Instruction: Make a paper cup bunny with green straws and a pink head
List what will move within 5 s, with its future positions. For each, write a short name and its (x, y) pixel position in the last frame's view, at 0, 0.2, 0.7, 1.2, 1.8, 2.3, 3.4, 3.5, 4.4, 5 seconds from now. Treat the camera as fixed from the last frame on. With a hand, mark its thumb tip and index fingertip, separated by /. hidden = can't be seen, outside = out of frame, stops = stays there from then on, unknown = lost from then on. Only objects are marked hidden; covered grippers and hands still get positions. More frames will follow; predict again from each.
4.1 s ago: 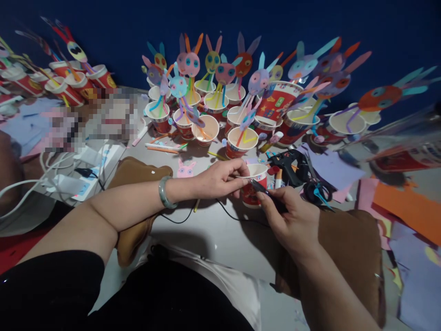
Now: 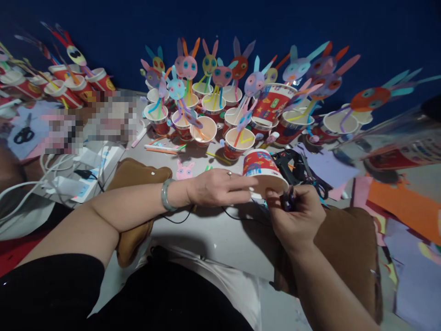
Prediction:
red paper cup: (263, 175) (270, 172) (253, 172) (245, 155) (246, 158) (246, 159) (260, 178) (266, 176) (236, 197) (235, 198)
small dark scissors: (288, 199) (298, 200) (282, 196) (263, 188) (262, 186) (263, 187) (296, 196) (301, 192) (276, 188) (276, 188)
left hand: (242, 198)/(246, 201) (252, 202)/(253, 148) (254, 170)/(250, 166) (246, 157)/(243, 152) (249, 162)/(242, 150) (249, 162)/(241, 150) (257, 170)/(253, 167) (256, 169)/(251, 153) (253, 188)/(239, 183) (246, 180)/(238, 180)
right hand: (269, 189)/(284, 202) (277, 187)/(294, 202) (261, 192)/(279, 198) (255, 191)/(261, 190) (257, 190)/(262, 192) (257, 191)/(262, 194) (271, 186)/(289, 200) (276, 183)/(293, 196) (264, 188)/(267, 187) (259, 193)/(257, 196)

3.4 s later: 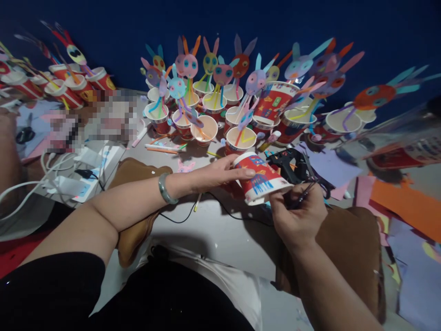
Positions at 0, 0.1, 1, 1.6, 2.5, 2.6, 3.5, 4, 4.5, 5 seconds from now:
red paper cup: (261, 177) (268, 176) (237, 197) (236, 198) (203, 198) (203, 198) (206, 198) (209, 198) (215, 193) (226, 189)
small dark scissors: (298, 196) (304, 192) (277, 188) (278, 188) (242, 206) (242, 206) (245, 206) (248, 205) (253, 199) (259, 192)
left hand: (259, 170)/(254, 167) (257, 169)/(252, 152) (255, 188)/(240, 183) (247, 179)/(239, 179) (228, 191)/(221, 190) (227, 191)/(221, 189) (227, 194)/(224, 193) (228, 191)/(225, 189) (232, 184)/(232, 185) (237, 175)/(236, 176)
right hand: (273, 186)/(291, 199) (277, 183)/(295, 196) (265, 188)/(268, 187) (260, 193)/(259, 196) (237, 211)/(251, 213) (236, 211)/(252, 215) (238, 207)/(246, 213) (241, 206)/(252, 213) (245, 200)/(257, 209) (249, 194)/(261, 200)

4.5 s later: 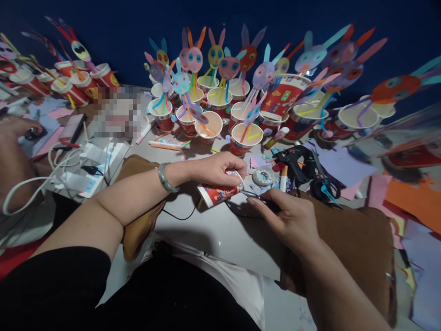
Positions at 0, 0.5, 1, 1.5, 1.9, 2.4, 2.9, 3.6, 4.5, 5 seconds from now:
red paper cup: (220, 191) (231, 187) (232, 188) (231, 188) (229, 191) (232, 188) (231, 190) (237, 189) (244, 188) (247, 189)
small dark scissors: (259, 198) (265, 191) (265, 190) (264, 192) (262, 195) (261, 189) (261, 194) (265, 188) (269, 185) (269, 184)
left hand: (237, 182)/(237, 182) (243, 173)/(241, 173) (245, 172)/(246, 176) (246, 175)/(244, 178) (244, 179)/(243, 183) (247, 176)/(246, 179) (245, 179)/(243, 182) (251, 175)/(249, 177) (255, 174)/(252, 175) (254, 172)/(252, 174)
right hand: (251, 198)/(262, 208) (255, 193)/(267, 198) (255, 192)/(268, 196) (256, 194)/(266, 196) (254, 197)/(268, 208) (256, 192)/(270, 205) (255, 197)/(264, 202) (259, 192)/(270, 203) (261, 187)/(274, 200) (262, 187)/(273, 199)

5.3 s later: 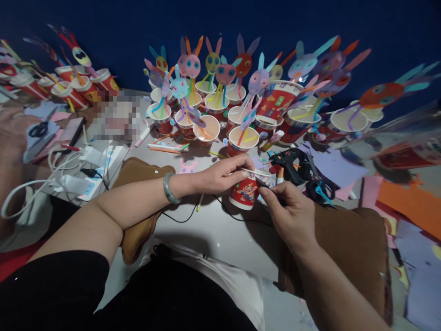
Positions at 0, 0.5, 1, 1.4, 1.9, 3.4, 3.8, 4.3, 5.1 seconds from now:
red paper cup: (247, 190) (248, 192) (239, 200) (242, 200) (248, 186) (242, 185) (245, 186) (245, 193) (247, 196)
small dark scissors: (269, 188) (285, 185) (270, 195) (274, 189) (272, 190) (264, 190) (265, 190) (268, 191) (270, 200)
left hand: (252, 174)/(250, 176) (252, 175)/(250, 176) (257, 196)/(248, 188) (244, 187)/(247, 186) (253, 179)/(246, 176) (244, 181)/(244, 182) (247, 183)/(246, 181) (252, 185)/(246, 181) (253, 189)/(248, 185)
right hand: (260, 188)/(270, 201) (278, 188)/(280, 195) (254, 193)/(257, 196) (258, 189)/(261, 195) (261, 191)/(267, 190) (258, 193)/(263, 194) (259, 192)/(266, 196) (260, 190)/(269, 196) (259, 197)/(264, 191)

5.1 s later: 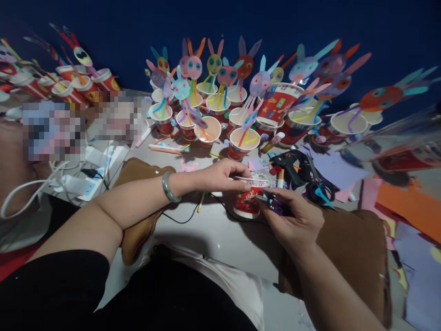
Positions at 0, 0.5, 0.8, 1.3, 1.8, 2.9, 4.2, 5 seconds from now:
red paper cup: (248, 198) (254, 194) (256, 192) (244, 152) (236, 139) (232, 141) (231, 170) (240, 178)
small dark scissors: (271, 201) (262, 202) (265, 203) (267, 205) (255, 208) hidden (267, 218) (267, 218)
bunch of green straws: (203, 198) (203, 198) (203, 198) (203, 198) (203, 198) (218, 201) (306, 160) (287, 177)
left hand: (254, 190)/(249, 187) (254, 201)/(252, 199) (256, 202)/(253, 201) (245, 169)/(246, 170) (243, 158)/(239, 157) (238, 157)/(237, 156) (251, 199)/(249, 170) (238, 191)/(267, 159)
right hand: (260, 198)/(265, 193) (261, 202)/(255, 193) (264, 205)/(259, 196) (271, 212)/(265, 219) (251, 203)/(237, 194) (218, 202)/(239, 208) (277, 159)/(275, 168) (255, 174)/(252, 175)

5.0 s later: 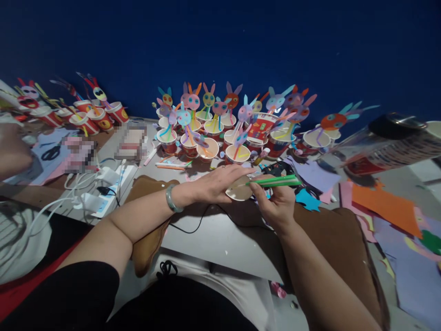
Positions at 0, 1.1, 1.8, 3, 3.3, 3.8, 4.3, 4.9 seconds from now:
red paper cup: (239, 187) (234, 193) (234, 194) (229, 197) (229, 202) (231, 200) (229, 205) (233, 200)
bunch of green straws: (274, 181) (261, 178) (258, 179) (246, 192) (246, 193) (251, 188) (245, 191) (243, 193)
left hand: (239, 199)/(259, 170) (243, 185)/(239, 184) (248, 186)/(253, 181) (256, 184)/(254, 187) (255, 191)/(259, 195) (253, 195)/(266, 189) (252, 196)/(238, 205) (260, 199)/(245, 203)
right hand: (251, 182)/(249, 184) (254, 177)/(252, 178) (258, 177)/(255, 177) (245, 193)/(242, 193) (243, 195)/(243, 197) (245, 191)/(256, 192) (250, 188)/(255, 198) (258, 192)/(260, 181)

